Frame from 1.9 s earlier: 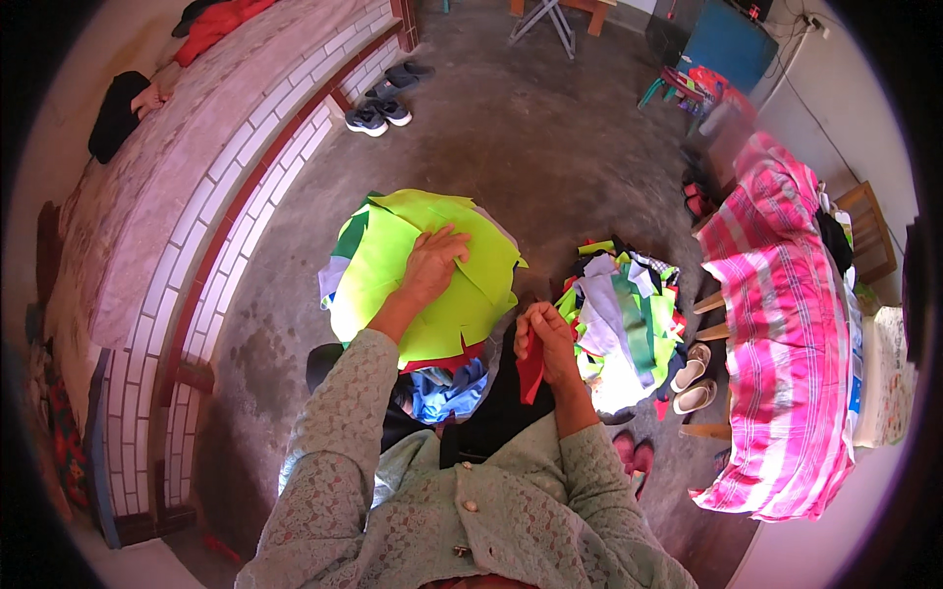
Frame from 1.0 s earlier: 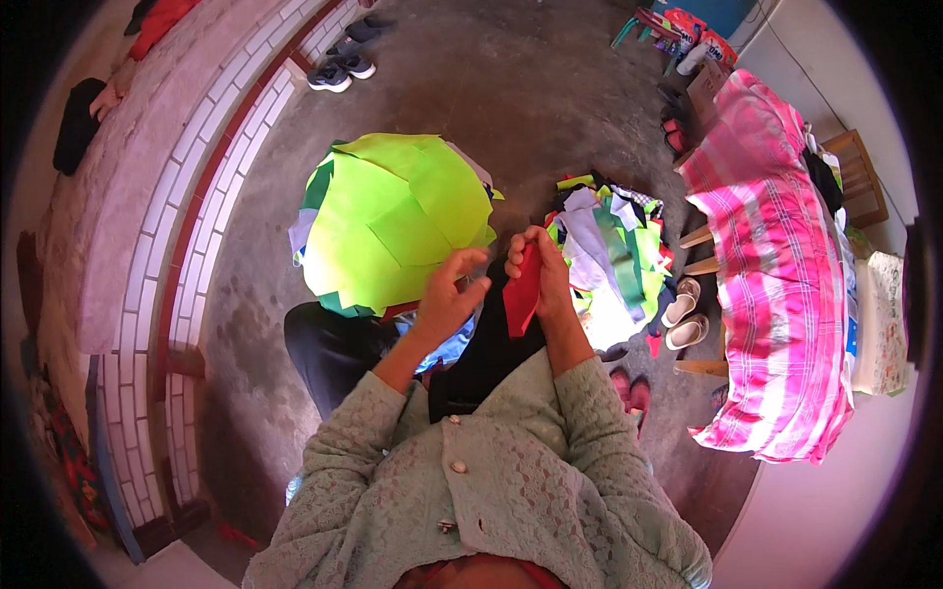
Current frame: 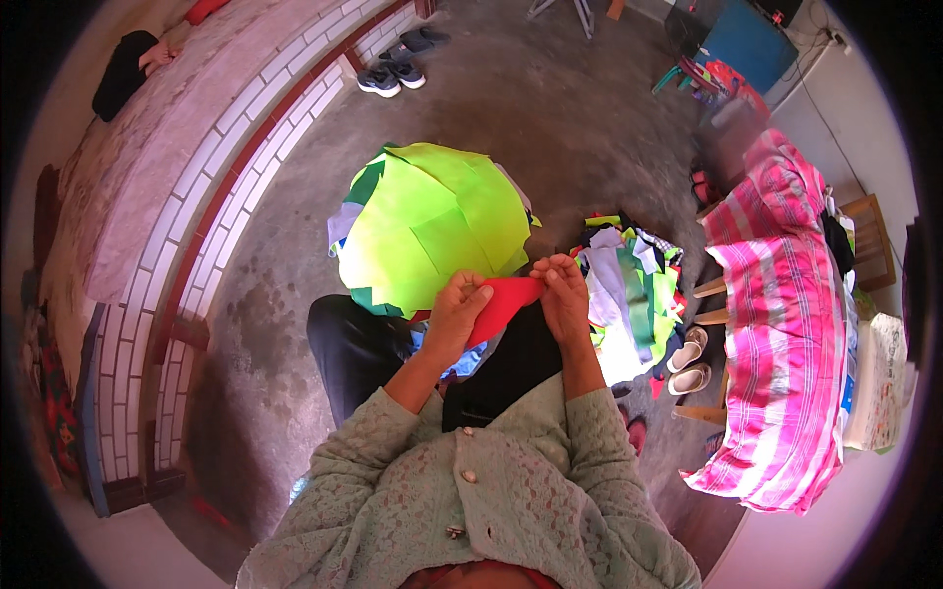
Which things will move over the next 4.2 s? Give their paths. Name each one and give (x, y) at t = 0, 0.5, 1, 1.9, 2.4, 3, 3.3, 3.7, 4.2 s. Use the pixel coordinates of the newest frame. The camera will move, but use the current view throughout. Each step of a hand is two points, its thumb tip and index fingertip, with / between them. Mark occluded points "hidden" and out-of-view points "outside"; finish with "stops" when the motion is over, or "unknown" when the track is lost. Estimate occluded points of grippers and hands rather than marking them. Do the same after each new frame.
red fabric strip: (504, 302) (456, 203) (457, 251) (464, 274) stops
left hand: (488, 287)/(485, 283) (451, 212)/(437, 187) (459, 276)/(443, 256) (471, 240)/(453, 203) (467, 242)/(453, 204) (461, 242)/(450, 204) unknown
right hand: (551, 273)/(554, 259) (551, 272)/(551, 262) (551, 272)/(550, 265) (549, 274)/(546, 265) (588, 281)/(583, 271) (581, 362)/(579, 360) (577, 364)/(577, 363) (593, 356)/(594, 356) (632, 364)/(642, 374)

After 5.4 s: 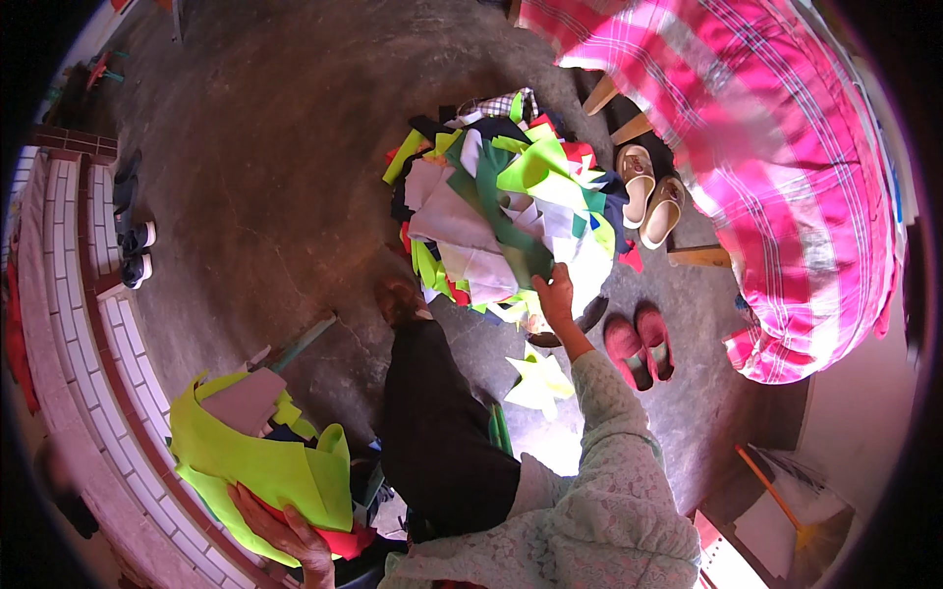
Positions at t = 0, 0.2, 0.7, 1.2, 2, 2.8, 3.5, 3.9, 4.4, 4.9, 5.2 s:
long dark green fabric strip: (504, 221) (511, 219) (490, 197) (486, 182) (572, 169) (390, 441) (400, 453) (360, 475) (347, 484) (346, 489) (358, 499)
long gray fabric piece: (533, 218) (533, 218) (514, 206) (515, 195) hidden hidden hidden hidden hidden hidden hidden
left hand: (285, 505)/(240, 487) (286, 506)/(241, 488) (286, 508)/(242, 491) (291, 509)/(243, 493) (293, 490)/(244, 479) (297, 478)/(248, 471) (293, 477)/(246, 467) (293, 475)/(248, 465) (291, 473)/(243, 463) (323, 518)/(281, 514) (351, 506)/(332, 499)
right hand: (534, 278)/(545, 270) (539, 255)/(558, 243) (533, 232)/(527, 214) (538, 201)/(533, 195) (657, 171)/(654, 155) (442, 416)/(437, 400) (432, 436)/(422, 426) (371, 453)/(350, 443) (355, 468)/(334, 457) (352, 474)/(334, 462) (358, 483)/(346, 468)

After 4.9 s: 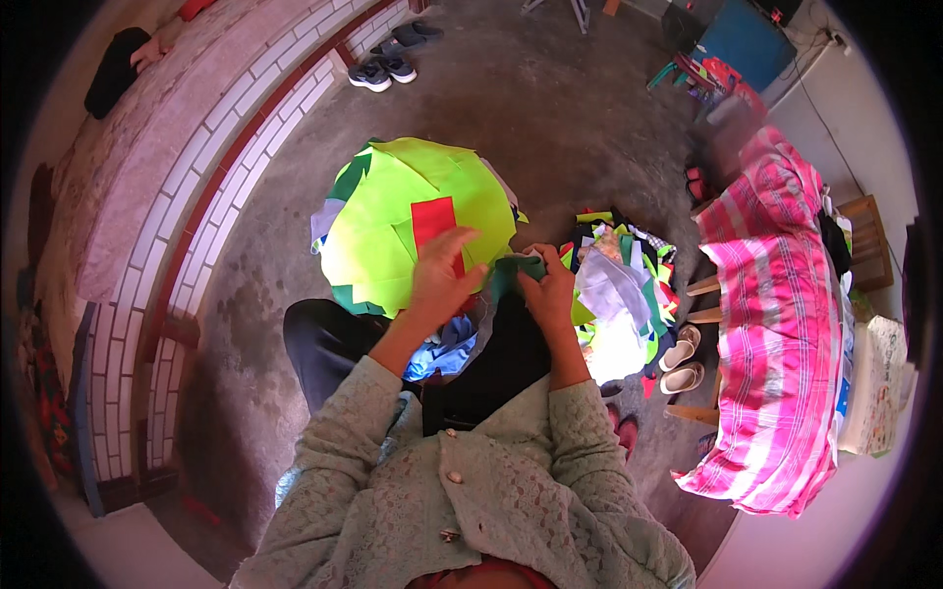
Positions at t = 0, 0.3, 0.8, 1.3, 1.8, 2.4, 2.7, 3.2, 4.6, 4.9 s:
long dark green fabric strip: (510, 271) (528, 274) (531, 319) (520, 358) (516, 352) (488, 321) (486, 302) (395, 258) (333, 355) (338, 346)
long gray fabric piece: hidden hidden (537, 307) (534, 334) (529, 326) (538, 302) (544, 300) (586, 321) (554, 327) (555, 327)
neon yellow fabric scrap: hidden hidden (525, 288) (543, 306) (526, 297) (523, 286) (524, 286) (567, 286) (527, 291) (529, 291)
left hand: (481, 266)/(475, 232) (507, 278)/(503, 264) (514, 321)/(509, 305) (508, 338)/(513, 318) (500, 339)/(506, 324) (450, 328)/(454, 305) (433, 315)/(450, 296) (328, 264)/(340, 243) (306, 419)/(315, 392) (351, 399)/(330, 369)
right hand: (520, 270)/(531, 251) (523, 274)/(534, 259) (533, 321)/(548, 304) (527, 361)/(546, 329) (527, 338)/(529, 317) (542, 293)/(551, 287) (548, 292)/(552, 289) (614, 289)/(604, 295) (565, 300)/(563, 300) (566, 297)/(563, 299)

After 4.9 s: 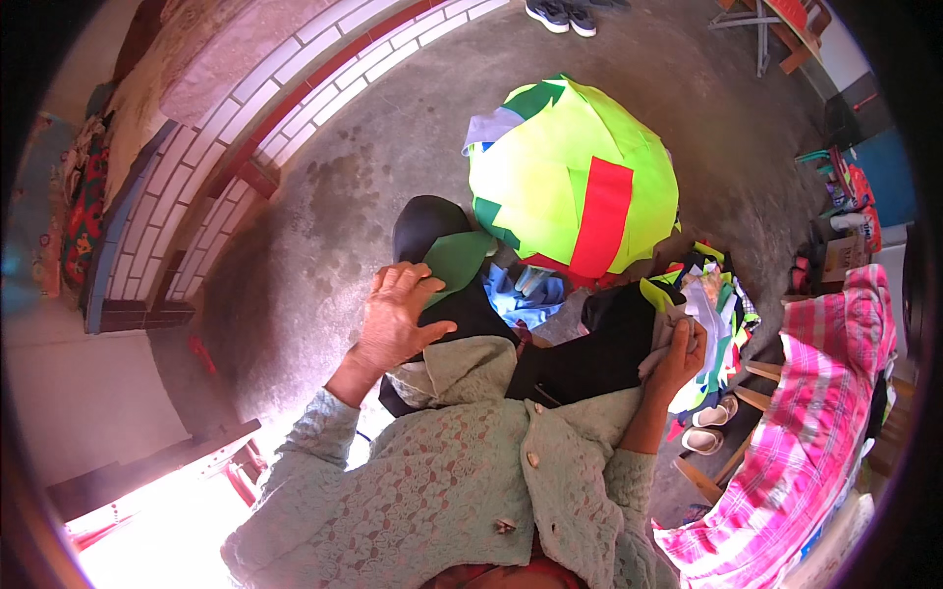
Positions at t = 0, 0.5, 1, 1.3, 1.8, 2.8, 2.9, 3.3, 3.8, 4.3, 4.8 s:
long dark green fabric strip: (454, 262) (408, 232) (375, 111) (352, 69) (403, 81) (676, 116) (715, 131) (623, 126) (530, 189) (548, 204) (551, 209)
left hand: (441, 321)/(435, 281) (383, 230)/(378, 227) (331, 45)/(330, 44) outside (409, 6)/outside (701, 20)/(726, 4) (743, 19)/(765, 4) (559, 9)/(554, 2) (447, 121)/(440, 116) (528, 187)/(528, 158) (577, 242)/(585, 200)

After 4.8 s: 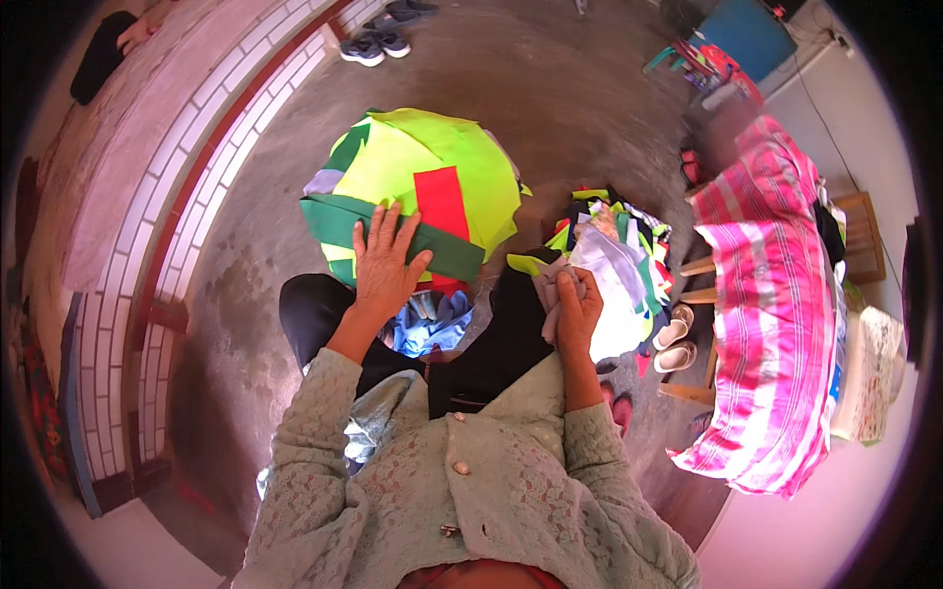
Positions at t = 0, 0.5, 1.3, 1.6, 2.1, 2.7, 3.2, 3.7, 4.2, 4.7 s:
long gray fabric piece: (553, 294) (550, 301) (551, 314) (543, 323) (529, 329) (522, 324) (515, 303) (531, 300) (525, 297) (529, 310)
neon yellow fabric scrap: (526, 265) (529, 268) (533, 272) (546, 290) (543, 289) (541, 290) (576, 309) (575, 310) (552, 295) (544, 287)
left hand: (433, 255)/(422, 216) (541, 300)/(541, 273) (547, 319)/(537, 316) (540, 304)/(535, 311) (522, 308)/(526, 298) (505, 312)/(514, 286) (472, 289)/(479, 278) (507, 313)/(503, 294) (543, 327)/(530, 311) (523, 321)/(528, 305)
right hand: (561, 275)/(560, 272) (562, 286)/(551, 283) (572, 280)/(553, 289) (586, 280)/(549, 294) (538, 310)/(540, 291) (542, 301)/(544, 282) (558, 294)/(557, 293) (559, 297)/(559, 296) (552, 299)/(545, 305) (547, 301)/(564, 308)

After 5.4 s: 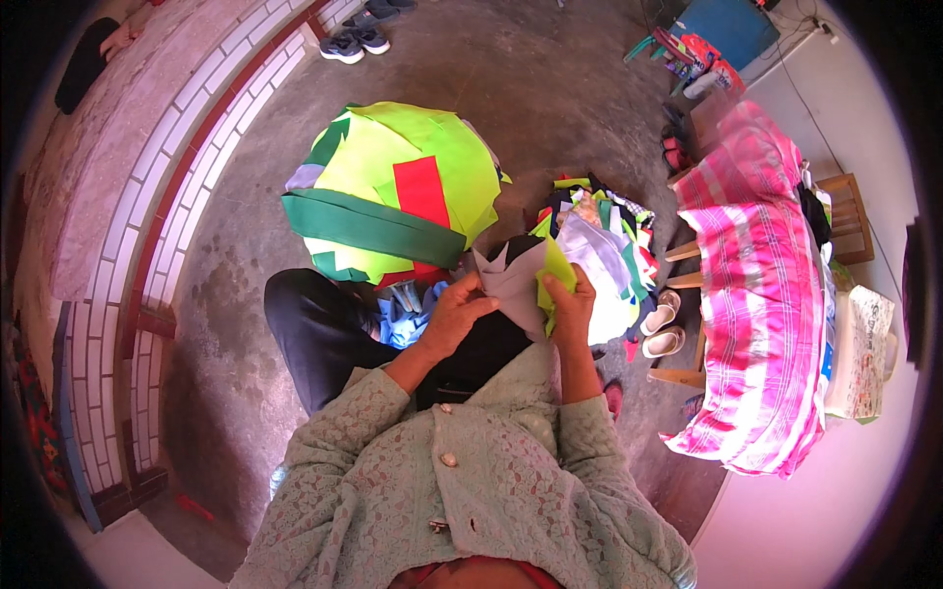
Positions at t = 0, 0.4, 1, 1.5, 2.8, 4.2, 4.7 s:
long gray fabric piece: (514, 290) (515, 288) (489, 292) (491, 298) (510, 294) (477, 253) (447, 218)
neon yellow fabric scrap: (556, 278) (587, 305) (517, 293) (527, 304) (544, 312) (612, 323) (619, 298)
left hand: (496, 303)/(500, 289) (473, 295)/(482, 272) (467, 309)/(474, 283) (471, 305)/(458, 303) (492, 288)/(491, 275) (329, 244)/(330, 244) (318, 187)/(318, 165)
right hand: (544, 281)/(551, 273) (597, 288)/(609, 263) (506, 295)/(497, 257) (507, 293)/(512, 287) (547, 265)/(532, 272) (647, 274)/(637, 289) (653, 245)/(645, 262)

